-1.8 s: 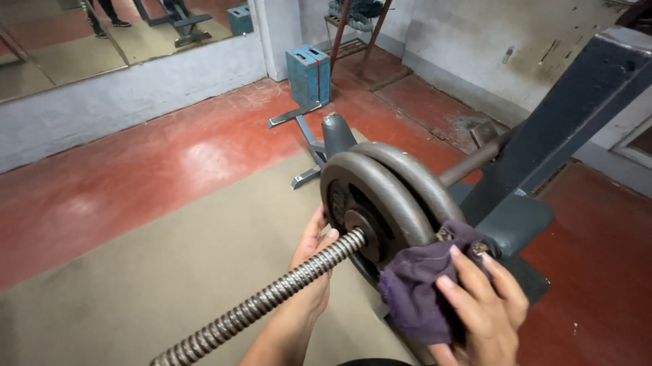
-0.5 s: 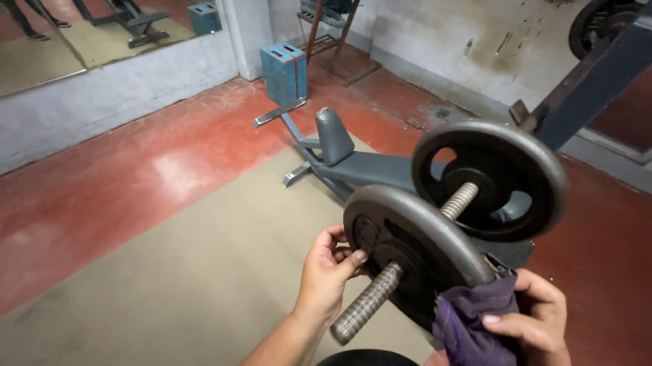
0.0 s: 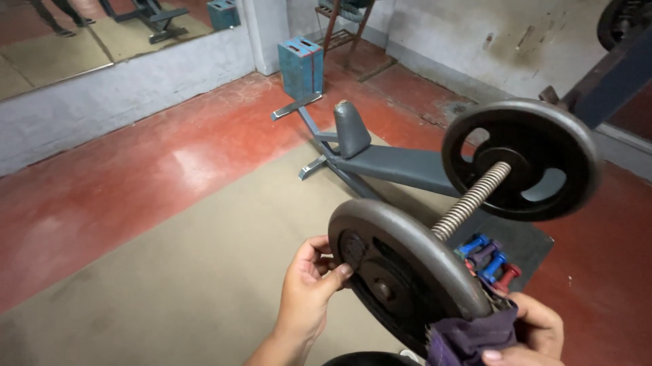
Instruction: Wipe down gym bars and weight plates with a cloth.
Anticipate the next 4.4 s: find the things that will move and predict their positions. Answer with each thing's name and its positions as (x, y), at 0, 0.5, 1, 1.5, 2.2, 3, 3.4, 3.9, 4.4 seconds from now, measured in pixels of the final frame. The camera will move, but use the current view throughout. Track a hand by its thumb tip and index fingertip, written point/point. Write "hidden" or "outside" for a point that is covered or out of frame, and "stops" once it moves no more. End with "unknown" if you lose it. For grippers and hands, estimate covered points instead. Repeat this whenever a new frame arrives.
purple cloth: (471, 338) (433, 346) (428, 322) (345, 297) outside outside outside outside outside
black weight plate: (399, 280) (362, 313) (356, 356) outside outside outside outside outside outside
left hand: (347, 266)/(338, 241) (319, 315)/(309, 277) (291, 364)/(289, 338) outside outside outside outside outside outside
right hand: (487, 345)/(512, 313) (450, 356)/(449, 324) (419, 337)/(431, 307) (344, 307)/(328, 290) outside outside outside outside outside

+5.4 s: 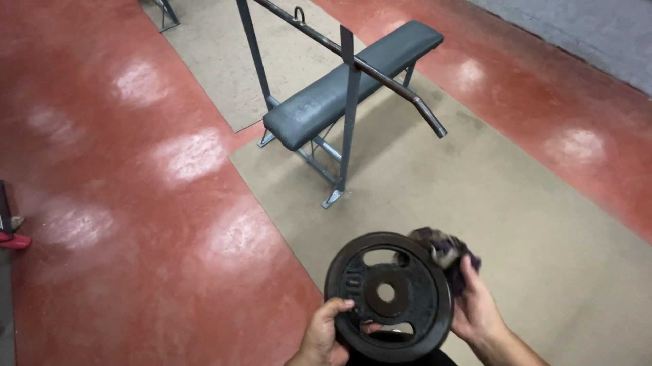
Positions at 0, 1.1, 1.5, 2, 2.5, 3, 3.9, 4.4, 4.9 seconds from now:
purple cloth: (448, 254) (295, 218) (323, 173) (229, 156) (116, 146) (87, 126) (34, 101) outside outside
black weight plate: (387, 296) (300, 252) (286, 221) (181, 188) (90, 193) (47, 183) outside outside outside
left hand: (348, 302)/(369, 289) (252, 254)/(275, 247) (238, 228)/(257, 217) (139, 219)/(163, 202) (41, 197)/(70, 190) (12, 204)/(13, 203) outside outside outside
right hand: (460, 258)/(429, 254) (336, 194)/(307, 213) (323, 171)/(305, 188) (220, 184)/(211, 185) (109, 166)/(108, 163) (73, 131)/(81, 137) (27, 111)/(31, 116) outside outside

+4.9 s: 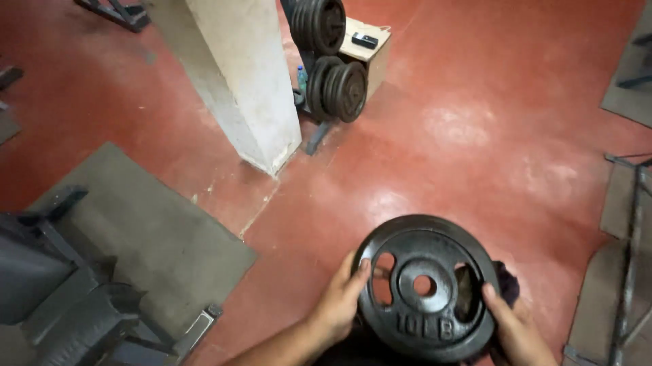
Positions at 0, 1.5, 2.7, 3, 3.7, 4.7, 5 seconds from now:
purple cloth: (504, 285) outside outside outside outside outside outside
black weight plate: (425, 288) outside outside outside outside outside outside
left hand: (366, 260)/(377, 250) outside outside outside outside outside outside
right hand: (487, 284)/(473, 270) outside outside outside outside outside outside

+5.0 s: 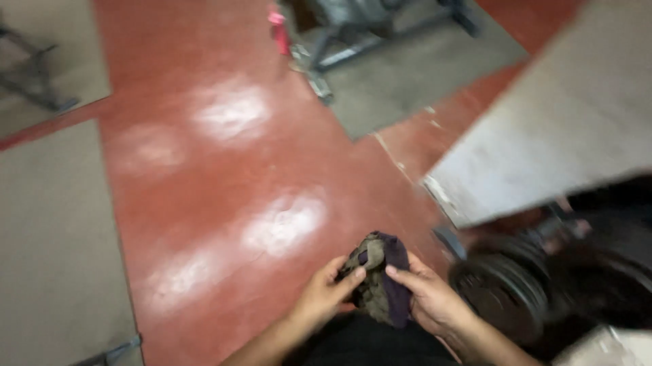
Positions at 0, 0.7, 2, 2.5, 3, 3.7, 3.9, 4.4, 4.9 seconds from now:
purple cloth: (379, 277) (214, 237) (81, 44) outside outside outside outside outside outside
left hand: (360, 272)/(365, 264) (189, 243)/(195, 232) (47, 51)/(63, 48) outside outside outside outside outside outside
right hand: (390, 269)/(376, 252) (233, 233)/(222, 216) (89, 34)/(85, 32) outside outside outside outside outside outside

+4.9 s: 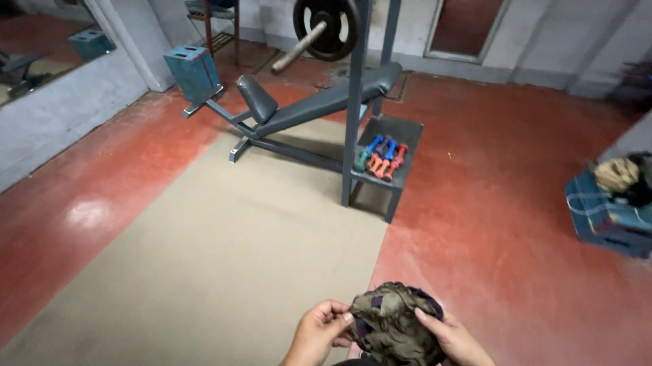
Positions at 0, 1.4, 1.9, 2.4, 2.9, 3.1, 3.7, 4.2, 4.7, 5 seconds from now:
purple cloth: (395, 323) (382, 73) (361, 60) (361, 66) (352, 52) (332, 37) (369, 84) (343, 50) (325, 45) (311, 76)
black weight plate: (326, 24) (326, 24) (322, 32) (327, 36) (330, 41) (333, 49) (336, 41) (334, 41) (331, 33) (333, 40)
left hand: (347, 315)/(349, 313) (306, 72)/(299, 46) (314, 45)/(303, 19) (317, 48)/(311, 22) (317, 52)/(307, 28) (316, 60)/(305, 35) (313, 49)/(304, 32) (313, 51)/(305, 35) (294, 45)/(306, 38) (279, 44)/(308, 44)
right hand: (417, 315)/(404, 304) (372, 91)/(384, 67) (354, 87)/(349, 64) (362, 92)/(351, 79) (357, 73)/(345, 58) (339, 61)/(326, 49) (378, 97)/(369, 92) (352, 71)/(344, 61) (336, 65)/(316, 45) (316, 78)/(313, 74)

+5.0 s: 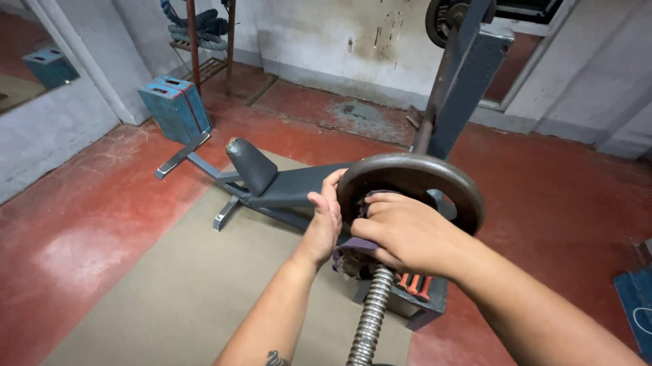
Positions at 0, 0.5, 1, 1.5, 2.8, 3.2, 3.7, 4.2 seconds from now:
purple cloth: (362, 244) (420, 245) (378, 231) (439, 294) (367, 243) (403, 260) (511, 246) (428, 246)
black weight plate: (410, 201) (410, 201) (410, 195) (409, 199) (408, 205) (398, 205) (383, 208) (382, 203)
left hand: (308, 196)/(351, 169) (324, 199)/(351, 167) (322, 196)/(351, 168) (341, 195)/(344, 176) (347, 196)/(347, 175) (342, 216)/(341, 198) (331, 216)/(339, 200) (320, 181)/(336, 172)
right hand: (371, 250)/(365, 238) (422, 261)/(420, 243) (397, 244)/(379, 227) (456, 280)/(449, 269) (371, 266)/(360, 243) (417, 272)/(404, 260) (503, 235)/(528, 226) (429, 246)/(438, 209)

